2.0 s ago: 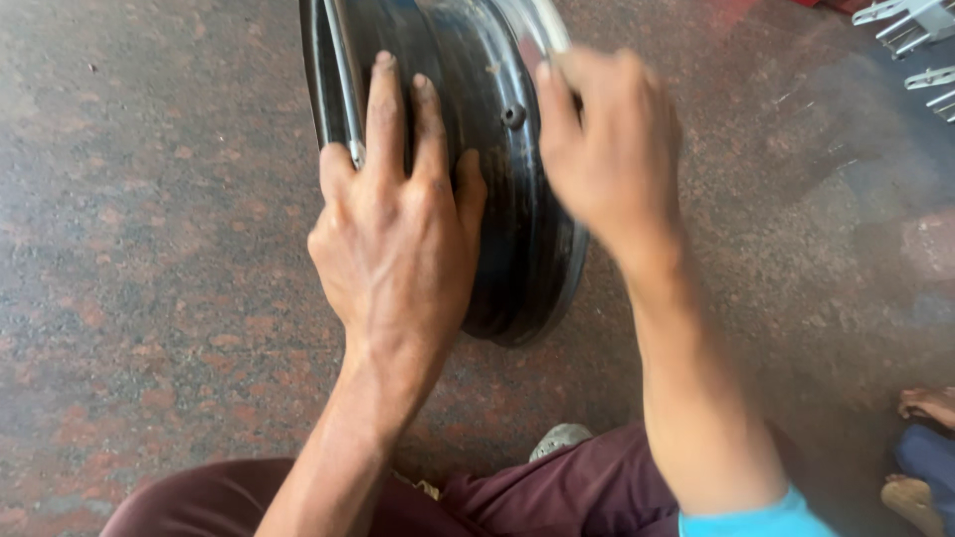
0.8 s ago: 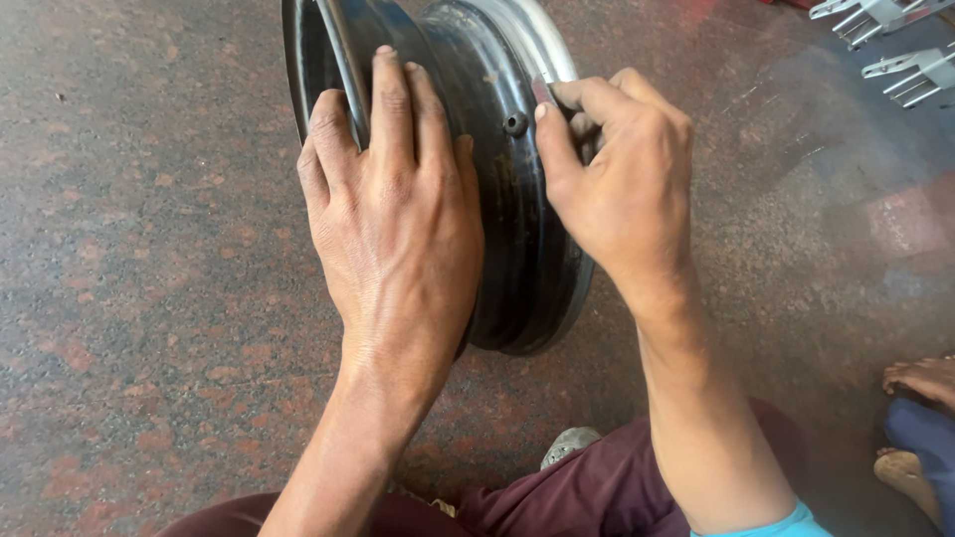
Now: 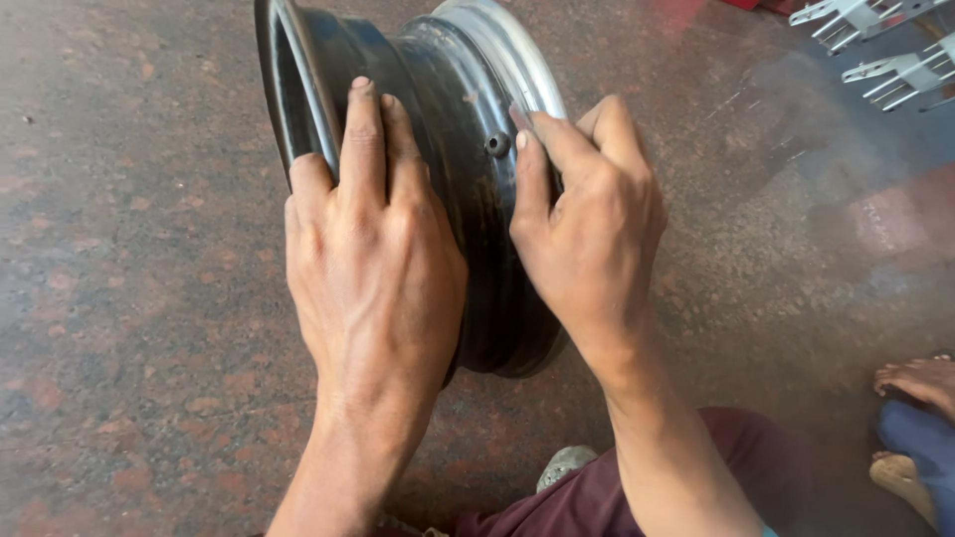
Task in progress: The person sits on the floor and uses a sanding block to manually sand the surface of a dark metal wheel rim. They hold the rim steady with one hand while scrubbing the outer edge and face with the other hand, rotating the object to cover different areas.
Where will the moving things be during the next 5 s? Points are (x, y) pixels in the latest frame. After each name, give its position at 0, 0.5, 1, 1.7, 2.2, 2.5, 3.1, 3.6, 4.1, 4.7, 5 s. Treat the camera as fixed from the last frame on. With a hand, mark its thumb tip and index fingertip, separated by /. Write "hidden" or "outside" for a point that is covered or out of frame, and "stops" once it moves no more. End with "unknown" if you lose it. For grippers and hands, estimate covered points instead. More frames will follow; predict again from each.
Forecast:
reddish-brown sanding block: (522, 122) (533, 157) (516, 96) (523, 117) (544, 122) (546, 126) (527, 153) (497, 47) (533, 142) (494, 33) (516, 78)
left hand: (397, 213)/(370, 114) (389, 208)/(364, 100) (369, 190)/(339, 101) (370, 208)/(337, 99) (376, 212)/(343, 111) (381, 215)/(346, 109) (386, 235)/(343, 134) (376, 200)/(346, 105) (377, 196)/(345, 105) (382, 211)/(351, 113) (387, 229)/(354, 134)
right hand: (525, 155)/(533, 128) (531, 160)/(539, 146) (525, 116)/(535, 106) (515, 128)/(525, 113) (518, 102)/(531, 114) (526, 105)/(537, 119) (526, 142)/(535, 148) (508, 60)/(524, 85) (530, 144)/(539, 139) (495, 35)/(506, 58) (504, 70)/(520, 89)

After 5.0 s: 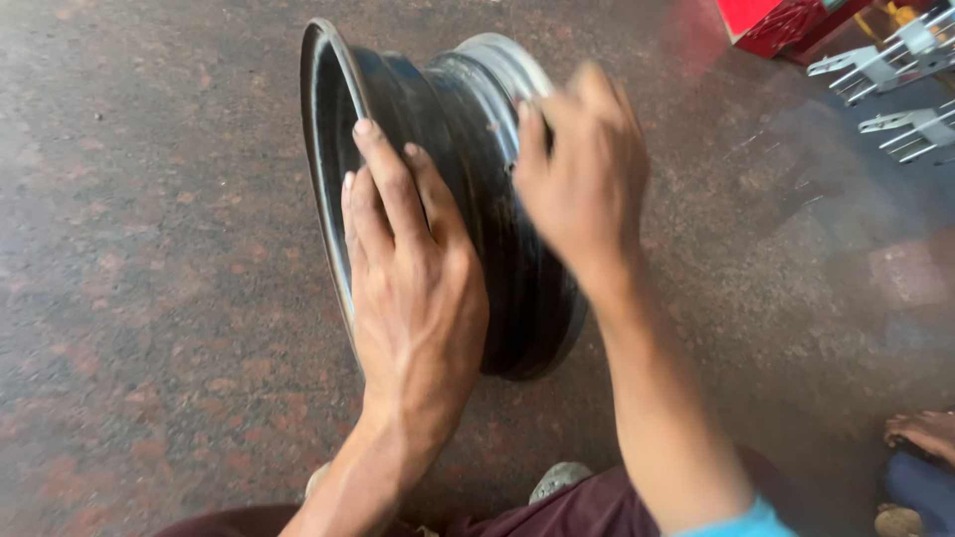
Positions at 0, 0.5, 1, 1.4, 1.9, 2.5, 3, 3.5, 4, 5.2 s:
dark metal wheel rim: (460, 194) (477, 221) (475, 247) (479, 246) (469, 222) (483, 228) (465, 206) (463, 197) (463, 206) (455, 216)
reddish-brown sanding block: (537, 116) (545, 169) (553, 224) (552, 223) (525, 153) (562, 215) (545, 195) (526, 126) (543, 216) (532, 209)
left hand: (421, 234)/(401, 159) (425, 275)/(416, 182) (410, 214)/(387, 123) (419, 226)/(397, 130) (407, 241)/(401, 147) (421, 239)/(404, 146) (409, 253)/(402, 154) (411, 273)/(409, 170) (402, 245)/(404, 147) (402, 263)/(402, 165)
right hand: (527, 110)/(541, 125) (529, 135)/(536, 145) (534, 278)/(571, 214) (544, 255)/(555, 226) (528, 192)/(530, 164) (563, 241)/(568, 207) (549, 208)/(548, 168) (529, 154)/(522, 131) (540, 240)/(545, 209) (527, 231)/(538, 199)

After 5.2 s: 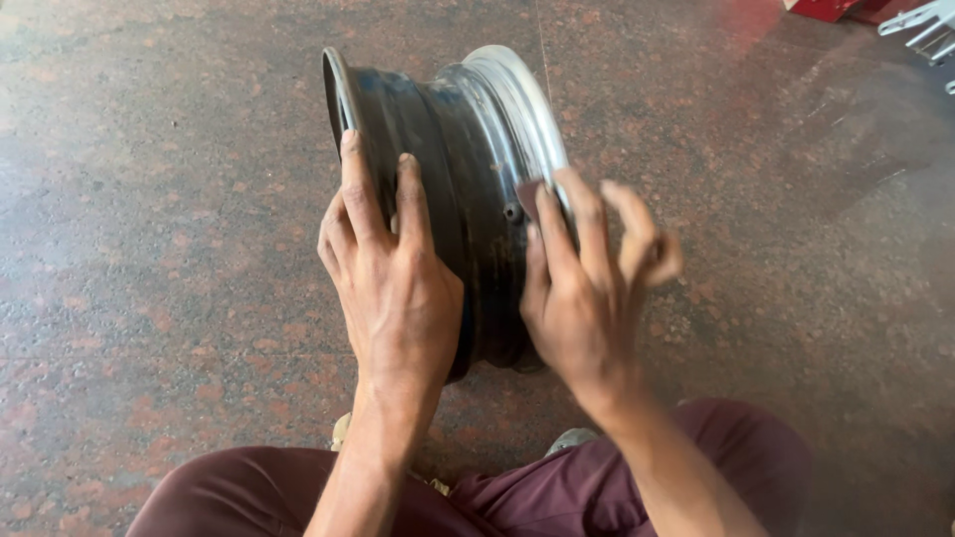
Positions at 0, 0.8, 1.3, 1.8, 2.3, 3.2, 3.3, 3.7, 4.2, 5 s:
dark metal wheel rim: (451, 209) (455, 226) (454, 223) (460, 228) (459, 234) (448, 239) (446, 241) (451, 246) (447, 248) (446, 209)
reddish-brown sanding block: (530, 200) (525, 211) (528, 212) (510, 145) (502, 109) (517, 148) (484, 115) (504, 131) (512, 146) (511, 151)
left hand: (404, 253)/(399, 163) (399, 249)/(398, 170) (403, 257)/(400, 177) (412, 290)/(407, 204) (414, 322)/(413, 234) (419, 337)/(415, 255) (417, 341)/(415, 265) (421, 349)/(419, 277) (419, 348)/(416, 280) (407, 228)/(387, 161)
right hand: (525, 221)/(535, 190) (522, 223)/(528, 200) (533, 241)/(532, 214) (519, 174)/(519, 154) (504, 124)/(501, 118) (513, 164)/(511, 151) (494, 131)/(491, 129) (511, 141)/(503, 142) (519, 157)/(507, 150) (516, 176)/(524, 154)

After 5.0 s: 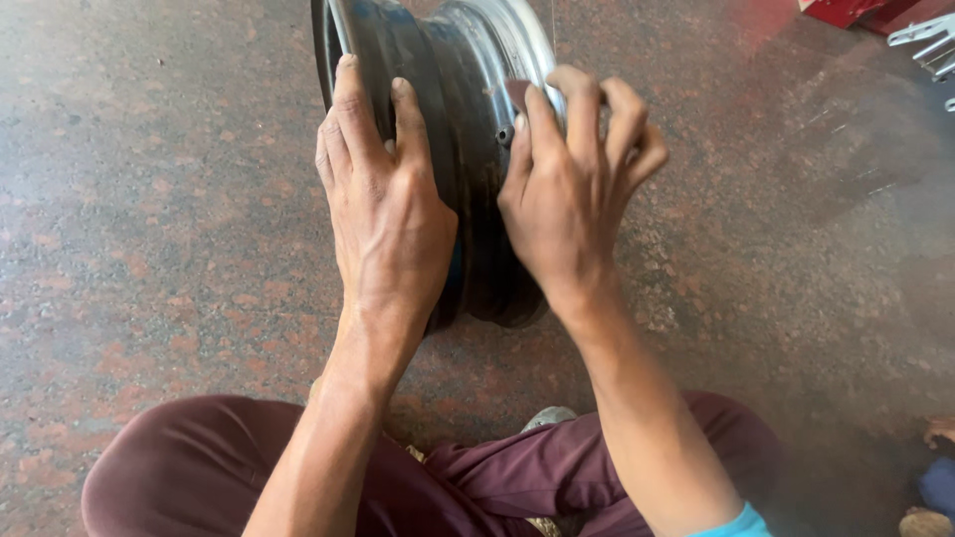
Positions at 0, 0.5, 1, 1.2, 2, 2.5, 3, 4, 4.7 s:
dark metal wheel rim: (446, 149) (447, 138) (447, 134) (445, 136) (445, 128) (441, 136) (437, 121) (434, 119) (422, 104)
reddish-brown sanding block: (519, 97) (528, 148) (532, 118) (533, 172) (527, 125) (530, 159) (523, 104) (527, 123) (514, 76)
left hand: (403, 166)/(390, 89) (403, 161)/(394, 82) (407, 172)/(400, 86) (405, 169)/(394, 84) (404, 174)/(399, 90) (397, 179)/(395, 94) (401, 185)/(403, 100) (400, 178)/(366, 83) (393, 191)/(380, 92)
right hand: (522, 124)/(532, 102) (527, 174)/(537, 141) (532, 150)/(542, 125) (530, 182)/(540, 155) (526, 160)/(539, 135) (527, 174)/(540, 147) (525, 139)/(536, 115) (530, 159)/(539, 129) (521, 111)/(525, 87)

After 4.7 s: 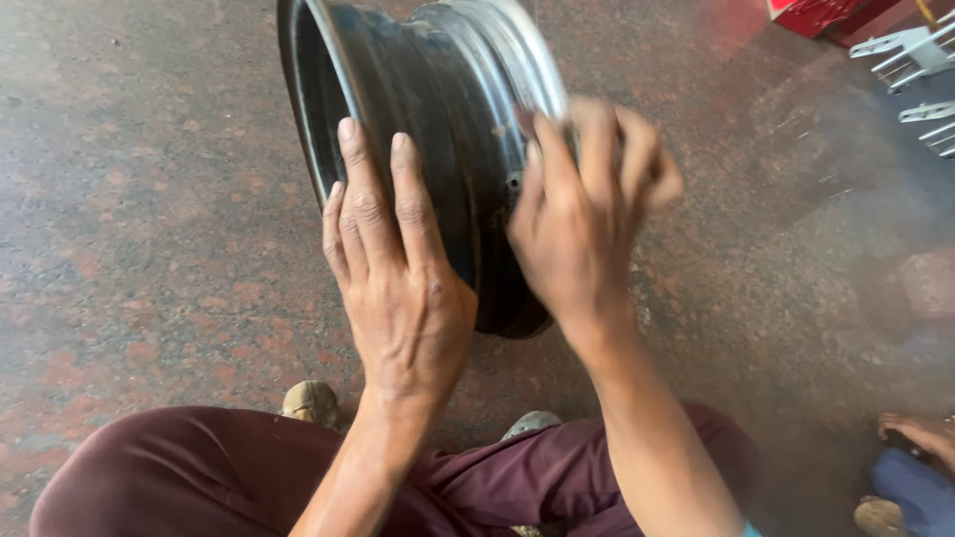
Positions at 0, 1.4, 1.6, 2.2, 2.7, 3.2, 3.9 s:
reddish-brown sanding block: (527, 122) (532, 117) (545, 179) (533, 145) (517, 85) (517, 109) (528, 119)
left hand: (402, 242)/(395, 148) (407, 269)/(413, 178) (416, 269)/(408, 178) (413, 286)/(417, 193) (413, 295)/(428, 212) (417, 295)/(431, 224) (417, 295)/(435, 224)
right hand: (533, 157)/(537, 133) (541, 162)/(547, 135) (541, 199)/(551, 168) (533, 169)/(540, 142) (531, 126)/(536, 107) (524, 135)/(525, 112) (534, 142)/(538, 129)

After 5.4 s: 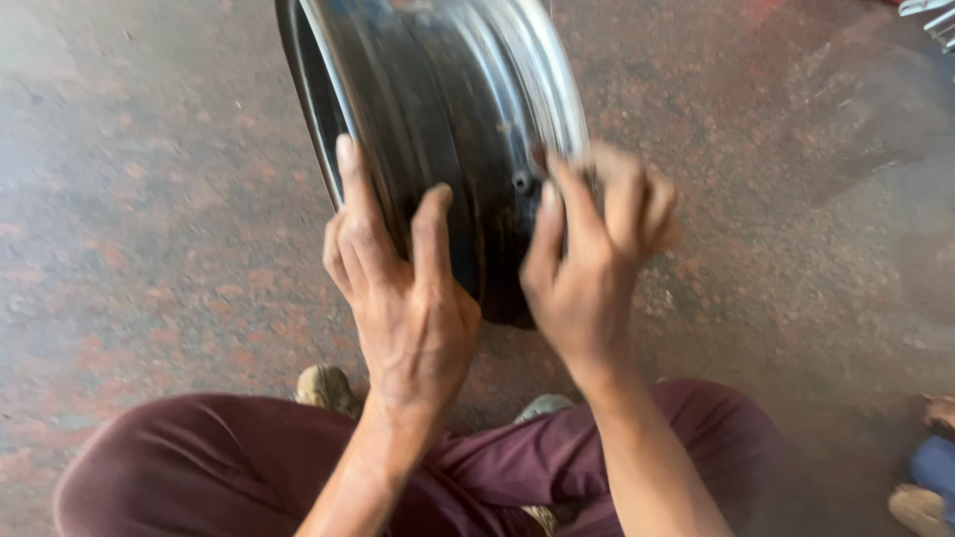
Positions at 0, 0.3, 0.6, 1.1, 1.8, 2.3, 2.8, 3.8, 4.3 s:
dark metal wheel rim: (440, 146) (431, 147) (434, 148) (428, 144) (421, 138) (421, 141) (416, 145) stops
reddish-brown sanding block: (540, 160) (538, 195) (539, 207) (526, 122) (522, 130) (527, 174) (519, 155) (522, 173) (519, 152)
left hand: (411, 248)/(431, 194) (406, 240)/(421, 188) (400, 218)/(411, 173) (403, 218)/(412, 171) (394, 218)/(409, 170) (398, 219)/(412, 174) (389, 221)/(404, 169) (391, 221)/(408, 174) (386, 223)/(409, 175)
right hand: (540, 193)/(542, 163) (536, 208)/(544, 175) (536, 220)/(547, 188) (531, 172)/(542, 142) (526, 180)/(535, 144) (530, 209)/(531, 175) (522, 184)/(521, 152) (521, 202)/(535, 176) (526, 188)/(535, 162)

